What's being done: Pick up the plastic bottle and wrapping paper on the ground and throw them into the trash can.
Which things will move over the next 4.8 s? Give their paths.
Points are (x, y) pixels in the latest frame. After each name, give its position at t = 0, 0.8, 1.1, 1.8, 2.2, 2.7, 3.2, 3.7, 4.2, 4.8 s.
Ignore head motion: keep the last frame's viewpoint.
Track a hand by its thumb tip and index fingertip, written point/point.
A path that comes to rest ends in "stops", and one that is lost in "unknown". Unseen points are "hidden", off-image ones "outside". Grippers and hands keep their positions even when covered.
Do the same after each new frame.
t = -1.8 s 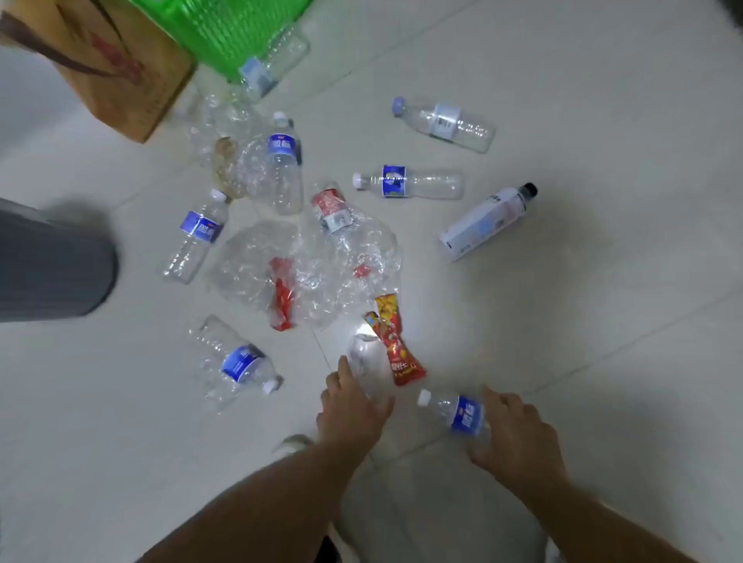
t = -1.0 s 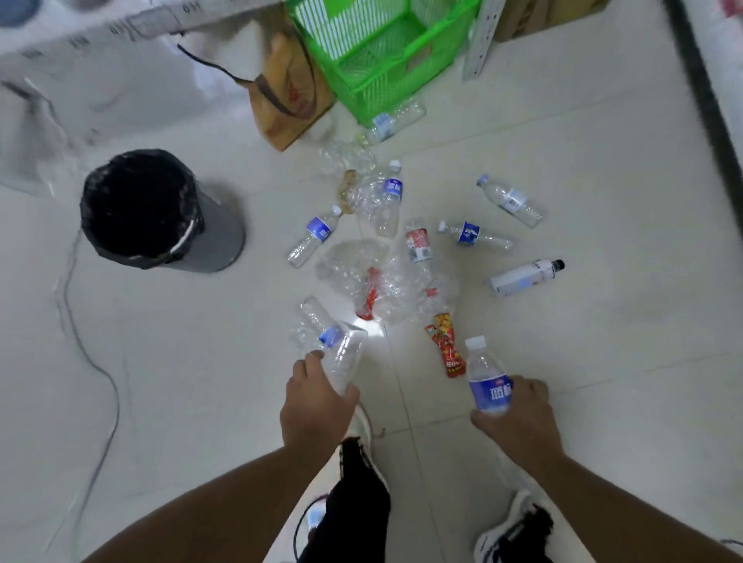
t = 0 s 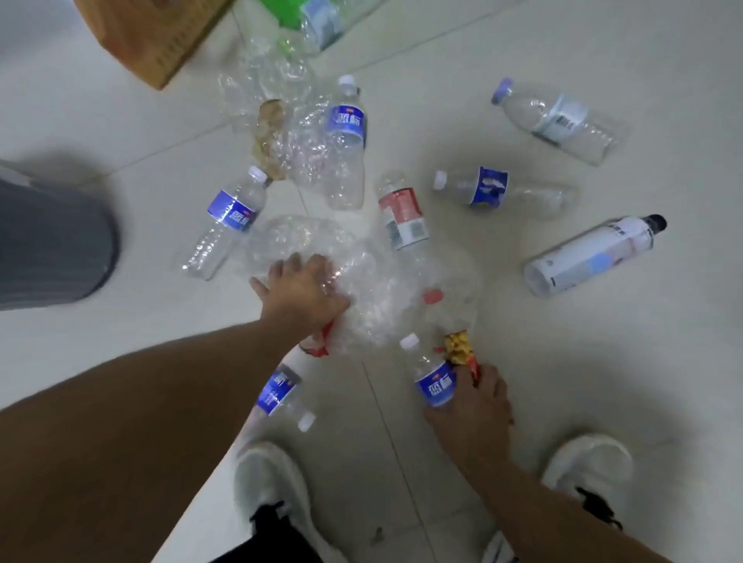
clear bottle with blue label: (323, 290) hidden hidden hidden outside outside hidden hidden hidden hidden
clear bottle with blue label: (439, 387) (379, 308) (183, 261) outside (26, 279) outside stops
red and yellow snack wrapper: (461, 352) (353, 223) outside outside outside outside outside stops
clear plastic bag: (296, 250) outside hidden outside outside outside hidden hidden hidden hidden
clear bottle with blue label: (226, 223) (226, 223) (226, 223) (226, 223) (226, 223) (226, 223) (226, 223) (226, 223) (226, 223) (218, 210)
clear bottle with blue label: (276, 391) (276, 391) (276, 391) (276, 391) (276, 391) (276, 391) (276, 391) (276, 391) (276, 391) (282, 377)
left hand: (348, 299)/(326, 270) outside unknown
right hand: (425, 416)/(453, 380) outside/(183, 346) unknown

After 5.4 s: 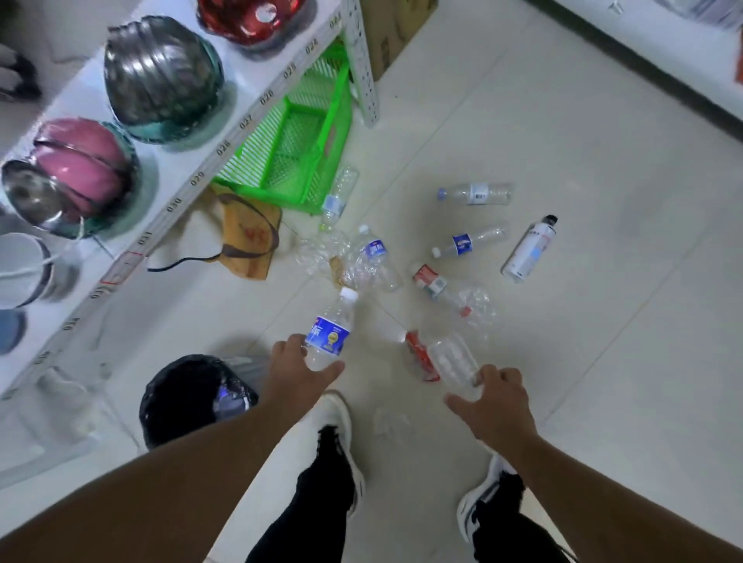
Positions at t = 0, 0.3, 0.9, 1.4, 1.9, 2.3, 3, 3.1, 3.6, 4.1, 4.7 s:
clear bottle with blue label: (327, 337) (350, 307) (367, 295) (328, 333) (277, 416) (164, 522) (103, 470) (128, 447) (148, 428) hidden hidden
clear bottle with blue label: (467, 381) (444, 372) (418, 355) (430, 354) (406, 369) (294, 433) (271, 426) (276, 419) (244, 428) (194, 414) (194, 414)
clear wrapper with brown patch: (337, 265) (337, 265) (338, 276) (297, 313) (210, 422) (76, 561) (32, 516) (61, 495) (25, 524) (25, 524) hidden
red and clear wrapper: (419, 355) (419, 355) (412, 347) (423, 352) (398, 373) (294, 456) (257, 456) (264, 449) (234, 457) (224, 407) (224, 407)
large clear plastic film: (462, 319) (462, 319) (447, 335) (476, 331) (454, 325) (333, 393) hidden hidden hidden (261, 343) (362, 366)
left hand: (342, 364)/(312, 348) (360, 332)/(337, 311) (360, 305)/(355, 301) (330, 355)/(318, 343) (289, 439)/(268, 422) (185, 544)/(171, 541) (132, 481)/(127, 472) (155, 458)/(145, 448) (132, 469)/(129, 455) (110, 517)/(105, 506) (171, 474)/(171, 461)
right hand: (445, 400)/(472, 387) (421, 375)/(445, 367) (407, 361)/(421, 352) (413, 357)/(438, 353) (379, 393)/(408, 380) (237, 470)/(271, 459) (195, 463)/(228, 434) (202, 456)/(235, 427) (159, 460)/(199, 437) (146, 442)/(180, 420) (267, 444)/(292, 425)

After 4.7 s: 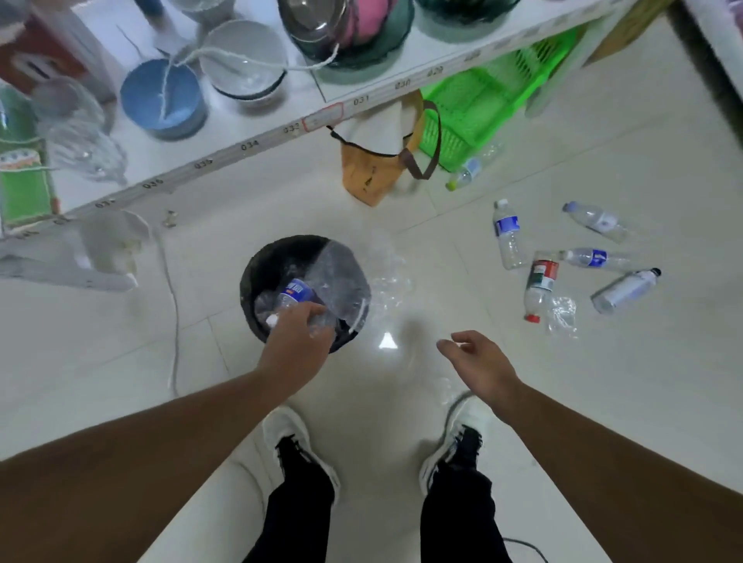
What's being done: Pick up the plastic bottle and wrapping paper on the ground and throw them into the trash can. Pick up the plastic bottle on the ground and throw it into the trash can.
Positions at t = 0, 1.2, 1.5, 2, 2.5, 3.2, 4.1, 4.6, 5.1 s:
large clear plastic film: (385, 276) (385, 276) (385, 276) (489, 327) (609, 293) (622, 269) (619, 246) (673, 215) (471, 291)
small clear plastic scrap: (441, 387) (441, 387) (441, 387) (503, 393) (702, 390) (693, 304) hidden hidden hidden
clear bottle with red label and cap: (540, 286) (540, 286) (540, 286) (540, 286) (540, 286) (540, 286) (591, 268) (650, 243) (473, 305)
white bottle with black cap: (625, 290) (625, 290) (625, 290) (625, 290) (625, 290) (625, 290) (699, 279) outside (609, 290)
left hand: (327, 329)/(328, 317) (468, 345)/(457, 319) (459, 337)/(462, 308) (456, 323)/(451, 330) (572, 289)/(550, 294) (584, 278)/(570, 278) (615, 278)/(585, 264) (700, 249)/(655, 245) (523, 308)/(475, 314)
right hand: (440, 338)/(449, 335) (511, 408)/(529, 393) (438, 399)/(456, 371) (503, 394)/(499, 391) (709, 396)/(701, 381) (696, 305)/(698, 302) (682, 277)/(707, 278) outside (590, 302)/(594, 282)

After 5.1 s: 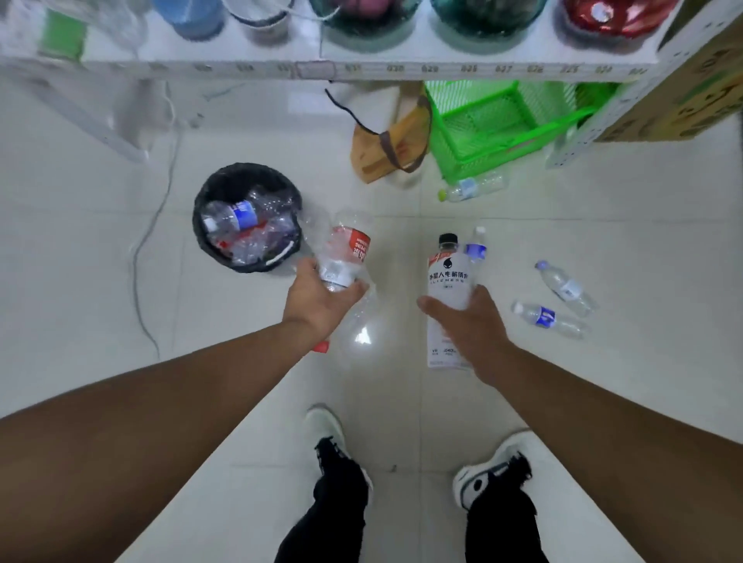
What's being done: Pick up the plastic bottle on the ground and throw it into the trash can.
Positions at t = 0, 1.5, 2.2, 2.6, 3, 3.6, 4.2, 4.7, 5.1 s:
large clear plastic film: (337, 250) (232, 189) (234, 195) stops
clear bottle with red label and cap: (340, 267) (224, 196) stops
white bottle with black cap: (448, 302) (261, 212) hidden hidden hidden hidden hidden hidden hidden
clear bottle with blue label: (476, 252) (476, 252) (476, 252) (476, 252) (476, 252) (476, 252) (479, 257) (512, 252) (539, 245)
small clear plastic wrapper: (485, 358) (485, 358) (485, 358) (485, 358) (485, 358) (485, 358) (491, 349) (542, 343) (623, 329)
left hand: (366, 281)/(330, 269) (233, 190)/(214, 177) (237, 206)/(239, 184) (359, 238)/(367, 209) (462, 323)/(464, 290) (515, 291)/(509, 263) (496, 275)/(477, 243) (516, 275)/(514, 244) (546, 270)/(545, 237)
right hand: (419, 299)/(449, 295) (236, 194)/(294, 210) (311, 232)/(346, 242) (440, 311)/(469, 324) (517, 408)/(537, 423) (528, 369)/(553, 387) (478, 341)/(500, 338) (543, 332)/(555, 337) (611, 318)/(638, 313)

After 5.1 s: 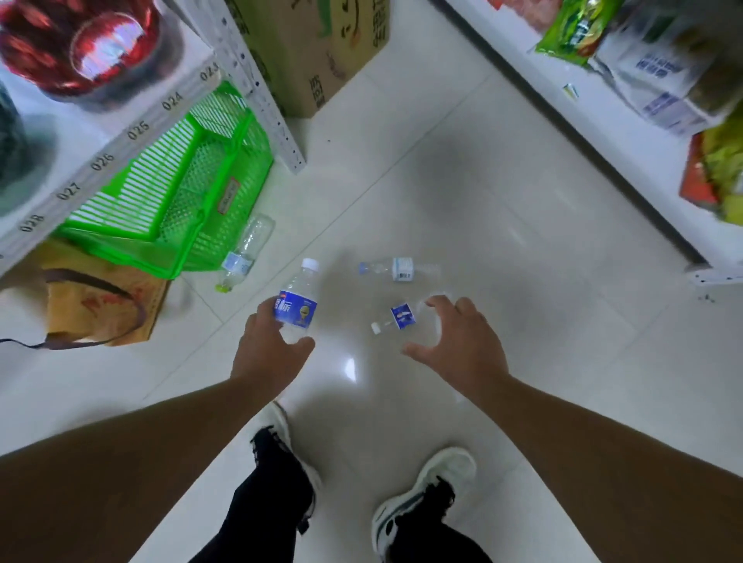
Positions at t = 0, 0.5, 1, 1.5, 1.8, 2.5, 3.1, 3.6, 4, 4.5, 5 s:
clear bottle with blue label: (295, 309) (294, 297) (324, 296) (245, 289) (197, 318) outside outside outside outside outside outside
small clear plastic wrapper: (430, 331) (412, 316) hidden hidden hidden hidden hidden hidden hidden hidden hidden
clear bottle with dark blue label: (406, 315) (406, 315) (415, 321) (371, 241) (329, 243) outside outside outside (12, 536) stops
left hand: (310, 341)/(285, 304) (299, 325)/(279, 294) (334, 313)/(317, 293) (265, 313)/(237, 286) (223, 341)/(188, 324) outside outside outside outside outside outside
right hand: (399, 346)/(426, 304) (388, 342)/(407, 294) (423, 336)/(412, 316) (355, 266)/(365, 232) (309, 266)/(321, 224) outside outside outside outside/(34, 497) outside (14, 499)/(74, 448)

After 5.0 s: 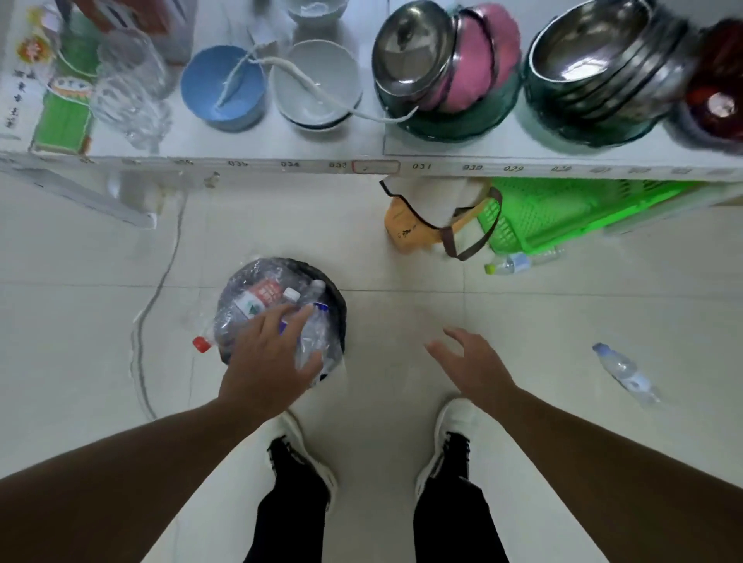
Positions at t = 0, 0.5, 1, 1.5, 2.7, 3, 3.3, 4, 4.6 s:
clear bottle with green cap: (522, 261) (522, 261) (522, 261) (522, 261) (627, 316) (502, 366) (324, 422) (193, 451) (228, 350)
clear bottle with blue cap: (627, 373) (627, 373) (627, 373) (627, 373) outside (647, 400) (514, 410) (367, 369) (302, 342)
left hand: (317, 350)/(306, 311) (518, 367)/(513, 320) (608, 352)/(596, 310) (554, 292)/(547, 257) (670, 352)/(629, 311) (537, 392)/(493, 355) (359, 439)/(315, 417) (193, 443)/(171, 431) (254, 338)/(231, 324)
right hand: (426, 339)/(444, 328) (603, 414)/(619, 396) (701, 444)/(693, 418) (633, 373)/(657, 360) outside (615, 387)/(635, 362) (464, 411)/(492, 372) (331, 340)/(364, 330) (282, 310)/(316, 318)

